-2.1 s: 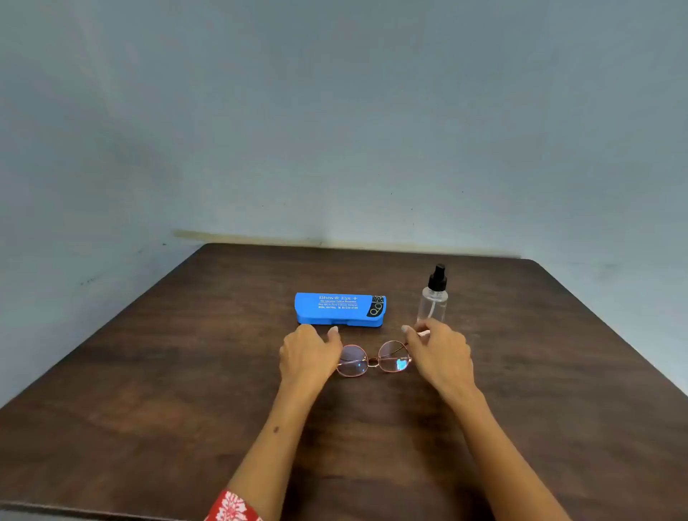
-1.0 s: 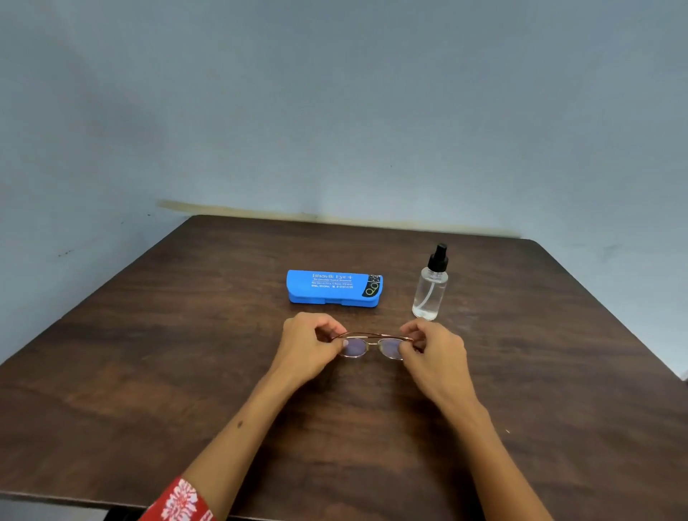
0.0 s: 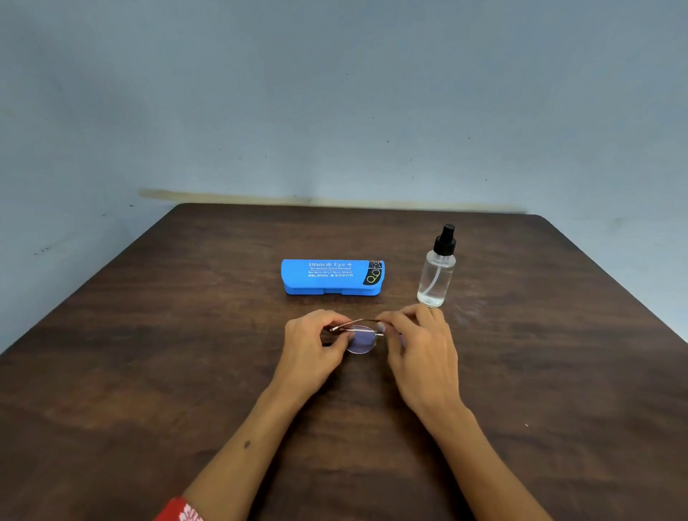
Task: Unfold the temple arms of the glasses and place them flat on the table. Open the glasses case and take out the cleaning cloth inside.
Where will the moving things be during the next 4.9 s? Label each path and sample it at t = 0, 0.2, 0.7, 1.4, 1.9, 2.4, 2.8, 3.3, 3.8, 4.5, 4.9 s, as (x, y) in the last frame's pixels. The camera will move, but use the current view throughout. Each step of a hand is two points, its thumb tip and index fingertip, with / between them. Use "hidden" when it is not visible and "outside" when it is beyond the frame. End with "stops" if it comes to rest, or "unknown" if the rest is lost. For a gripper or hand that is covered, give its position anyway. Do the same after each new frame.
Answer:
metal-framed glasses: (372, 337) (380, 337) (389, 342) (399, 341) stops
blue glasses case: (333, 276) (333, 276) (333, 276) (333, 276) (333, 276) (333, 276) (333, 276) (302, 282) (302, 281) (299, 270) (294, 271)
left hand: (349, 333)/(352, 323) (350, 332)/(356, 323) (359, 333)/(359, 333) (353, 325)/(351, 329) (343, 337)/(345, 320) (287, 289)/(269, 263) (302, 301)/(270, 250) (279, 303)/(261, 258) (277, 302)/(263, 261) (282, 304)/(251, 235) (281, 302)/(253, 240)
right hand: (387, 327)/(382, 321) (402, 316)/(398, 307) (453, 304)/(447, 298) (471, 305)/(464, 297) (478, 310)/(498, 280) (277, 303)/(265, 265) (315, 284)/(337, 247) (291, 291)/(303, 258) (291, 295)/(299, 263) (300, 244)/(299, 237) (308, 251)/(317, 235)

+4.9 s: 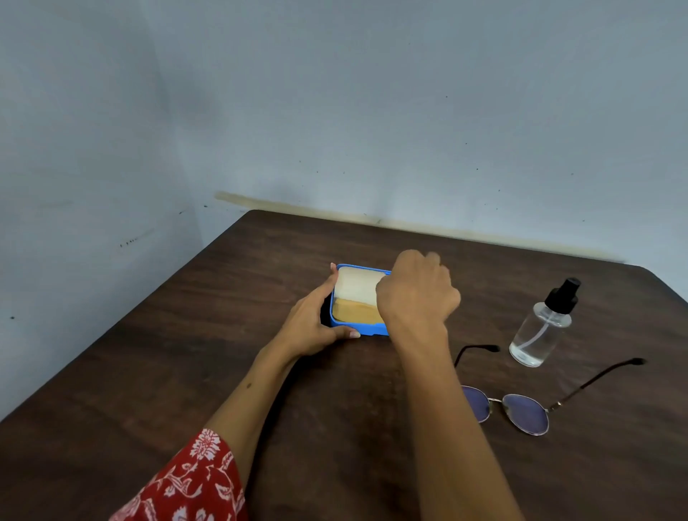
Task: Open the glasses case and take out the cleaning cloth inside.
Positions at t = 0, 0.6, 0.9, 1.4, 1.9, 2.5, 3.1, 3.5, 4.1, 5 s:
yellow cleaning cloth: (360, 312) (360, 312) (366, 310) (379, 298) (424, 288) (450, 445) (451, 492) (454, 473) (436, 455) (434, 455)
left hand: (357, 332)/(334, 261) (356, 329)/(330, 262) (354, 327)/(329, 262) (355, 327)/(330, 267) (350, 329)/(328, 260) (479, 466)/(477, 450) (477, 476)/(493, 463) (466, 479)/(463, 457) (447, 475)/(446, 434) (436, 469)/(429, 432)
right hand: (399, 284)/(408, 267) (403, 316)/(408, 301) (411, 315)/(414, 302) (413, 268)/(410, 260) (434, 223)/(441, 225) (452, 336)/(476, 367) (511, 486)/(480, 501) (486, 487)/(460, 474) (473, 461)/(453, 439) (463, 472)/(460, 476)

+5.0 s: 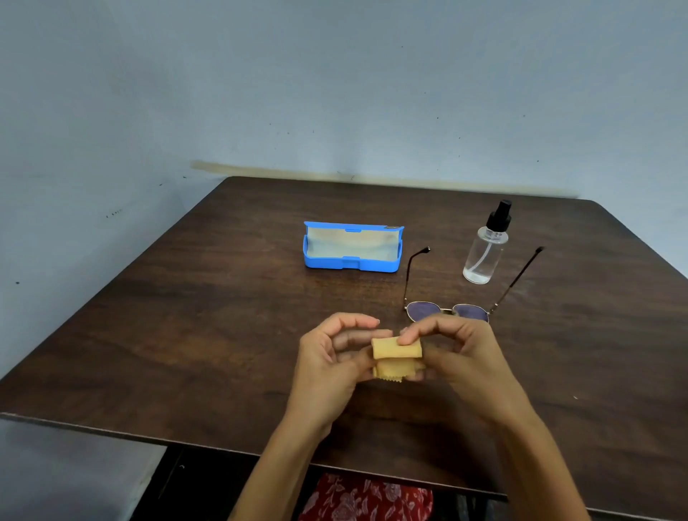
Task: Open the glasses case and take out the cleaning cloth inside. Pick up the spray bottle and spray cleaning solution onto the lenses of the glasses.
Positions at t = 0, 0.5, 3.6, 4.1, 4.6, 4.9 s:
clear spray bottle with black nozzle: (487, 245) (487, 245) hidden (513, 328) (529, 311) (527, 316)
right hand: (407, 348)/(398, 343) (418, 329)/(395, 333) unknown

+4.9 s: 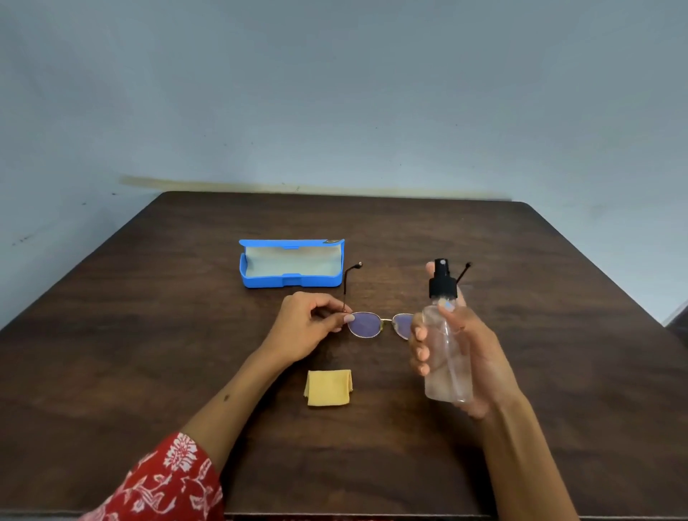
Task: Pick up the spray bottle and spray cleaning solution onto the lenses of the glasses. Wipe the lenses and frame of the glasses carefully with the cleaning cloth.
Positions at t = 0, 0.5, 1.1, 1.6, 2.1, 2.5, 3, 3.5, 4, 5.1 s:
metal-framed glasses: (386, 321) (355, 281) (354, 273) (344, 271) (336, 268) (337, 267) (335, 269) (337, 273) (345, 289) (342, 285)
yellow cleaning cloth: (328, 388) (328, 388) (328, 388) (328, 388) (328, 388) (328, 388) (328, 388) (328, 388) (348, 326) (316, 297)
clear spray bottle with black nozzle: (446, 334) (375, 287) (360, 294) (399, 294) (414, 288) (443, 258) stops
left hand: (352, 318)/(355, 312) (323, 284)/(322, 273) (313, 274)/(311, 261) (303, 270)/(301, 257) (294, 269)/(289, 255) (294, 270)/(290, 255) (294, 271)/(289, 259) (297, 274)/(294, 263) (309, 289)/(308, 285) (305, 290)/(304, 286)
right hand: (432, 312)/(420, 264) (366, 301)/(349, 242) (357, 305)/(338, 245) (396, 296)/(389, 231) (394, 288)/(414, 229) (419, 257)/(443, 237) (420, 259)/(460, 232) (316, 380)/(340, 347) (339, 327)/(343, 313) (321, 314)/(317, 302)

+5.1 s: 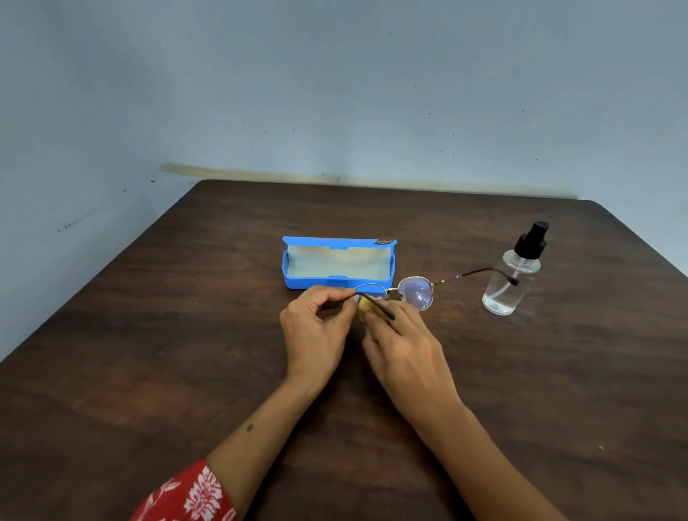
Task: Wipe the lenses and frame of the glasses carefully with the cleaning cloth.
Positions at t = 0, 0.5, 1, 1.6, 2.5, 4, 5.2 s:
metal-framed glasses: (392, 291) (394, 292) (395, 296) (394, 295) (395, 297) (399, 301) (403, 302)
yellow cleaning cloth: (368, 306) (367, 305) (369, 308) (368, 307) (369, 304) (374, 290) (372, 291)
right hand: (373, 327)/(368, 311) (376, 327)/(365, 309) (370, 333)/(358, 311) (372, 329)/(360, 312) (375, 326)/(362, 307) (380, 314)/(375, 295) (382, 318)/(372, 298)

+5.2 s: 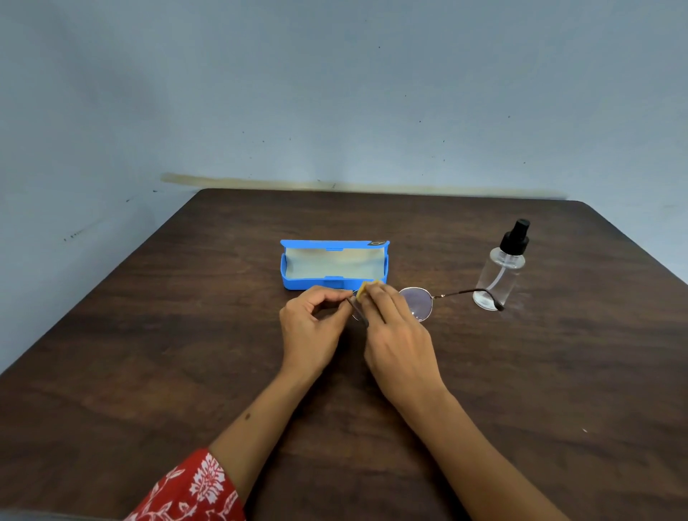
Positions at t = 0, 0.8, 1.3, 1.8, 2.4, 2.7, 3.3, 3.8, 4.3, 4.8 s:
metal-framed glasses: (396, 299) (393, 300) (392, 300) (396, 299) (391, 298) (391, 300) (393, 299) (393, 299) (389, 301) (379, 290)
yellow cleaning cloth: (367, 289) (362, 300) (363, 304) (367, 288) (363, 300) (363, 304) (363, 295) (363, 303) (360, 305) (378, 310)
left hand: (354, 300)/(353, 292) (353, 301)/(352, 291) (353, 301)/(353, 291) (353, 300)/(353, 292) (352, 300)/(351, 292) (351, 300)/(352, 293) (352, 300)/(351, 293) (353, 302)/(352, 293) (349, 300)/(349, 293) (337, 295)/(335, 291)
right hand: (376, 314)/(366, 296) (370, 321)/(360, 306) (370, 324)/(358, 308) (372, 306)/(367, 293) (373, 320)/(362, 304) (372, 325)/(360, 311) (374, 315)/(364, 300) (371, 321)/(360, 313) (366, 327)/(354, 318) (391, 316)/(377, 307)

